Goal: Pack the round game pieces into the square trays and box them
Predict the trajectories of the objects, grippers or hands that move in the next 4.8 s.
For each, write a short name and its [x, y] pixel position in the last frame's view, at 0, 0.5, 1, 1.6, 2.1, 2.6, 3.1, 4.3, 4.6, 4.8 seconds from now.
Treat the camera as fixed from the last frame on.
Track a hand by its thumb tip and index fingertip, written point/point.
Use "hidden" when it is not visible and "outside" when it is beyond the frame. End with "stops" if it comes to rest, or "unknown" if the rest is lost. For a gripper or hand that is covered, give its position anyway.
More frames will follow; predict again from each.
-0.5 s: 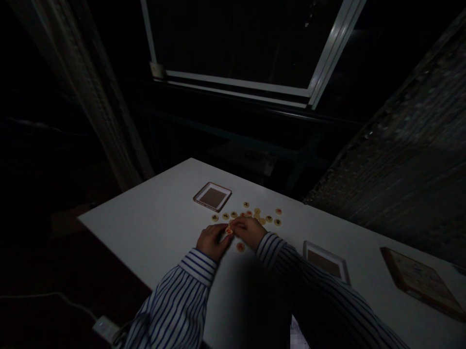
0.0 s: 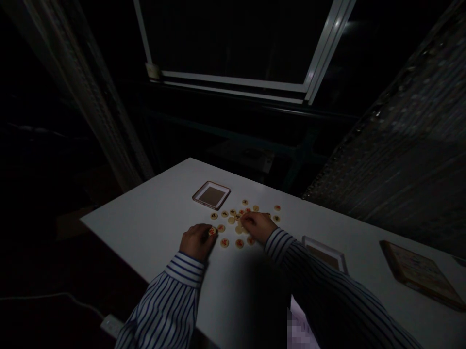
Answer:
left hand: [215, 233]/[213, 228] [211, 235]/[209, 231] [210, 232]/[209, 225] [224, 233]/[223, 224] [237, 233]/[235, 225] [236, 229]/[232, 230] [234, 229]/[231, 232] [250, 231]/[248, 221] [253, 232]/[252, 225] [253, 239]/[252, 232]
right hand: [243, 221]/[241, 223] [240, 231]/[241, 231] [239, 232]/[240, 232] [238, 224]/[236, 226] [239, 228]/[234, 227] [262, 225]/[258, 225] [248, 232]/[246, 232] [252, 223]/[250, 221] [256, 223]/[254, 224] [265, 220]/[263, 220]

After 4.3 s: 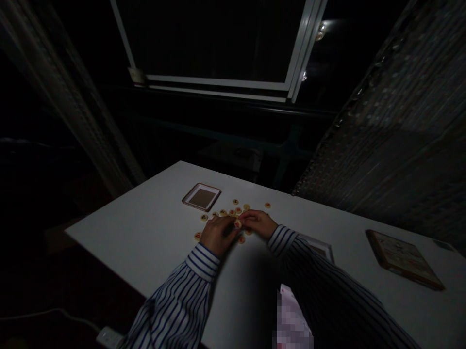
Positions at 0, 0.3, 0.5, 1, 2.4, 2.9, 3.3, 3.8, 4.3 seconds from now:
round wooden piece with red character: [237, 224] [240, 228] [240, 235] hidden [241, 252] stops
round wooden piece with black character: hidden hidden hidden hidden hidden [254, 219] [257, 221] [264, 227] [280, 240]
left hand: [238, 230]/[237, 220] [241, 231]/[240, 224] [241, 238]/[241, 231] [244, 249]/[244, 246] [235, 230]/[236, 223] [249, 226]/[248, 216] [258, 226]/[256, 217] [266, 231]/[265, 223] [281, 245]/[281, 235]
right hand: [240, 221]/[239, 220] [243, 222]/[242, 222] [252, 218]/[251, 218] [258, 222]/[257, 222] [250, 220]/[249, 219] [256, 215]/[253, 218] [259, 217]/[255, 222] [274, 221]/[270, 224] [299, 240]/[293, 236]

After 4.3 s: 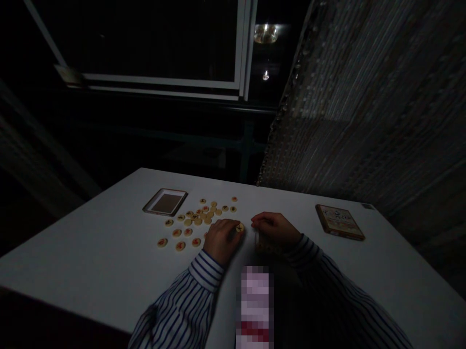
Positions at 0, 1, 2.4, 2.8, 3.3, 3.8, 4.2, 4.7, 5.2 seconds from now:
round wooden piece with black character: [240, 228] [256, 228] [256, 228] [255, 228] [257, 228] hidden hidden hidden hidden
left hand: [240, 232]/[241, 224] [256, 235]/[256, 226] [255, 231]/[254, 225] [254, 230]/[252, 226] [253, 230]/[253, 226] [254, 239]/[257, 234] [255, 241]/[258, 237] stops
right hand: [254, 224]/[251, 223] [261, 229]/[259, 227] [259, 227]/[257, 225] [258, 232]/[253, 226] [259, 233]/[259, 230] [266, 239]/[265, 234] stops

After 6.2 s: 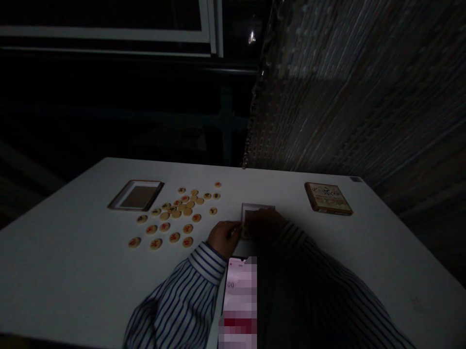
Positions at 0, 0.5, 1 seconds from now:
right hand: [250, 226]/[251, 224] [250, 225]/[251, 222] [252, 216]/[250, 212]

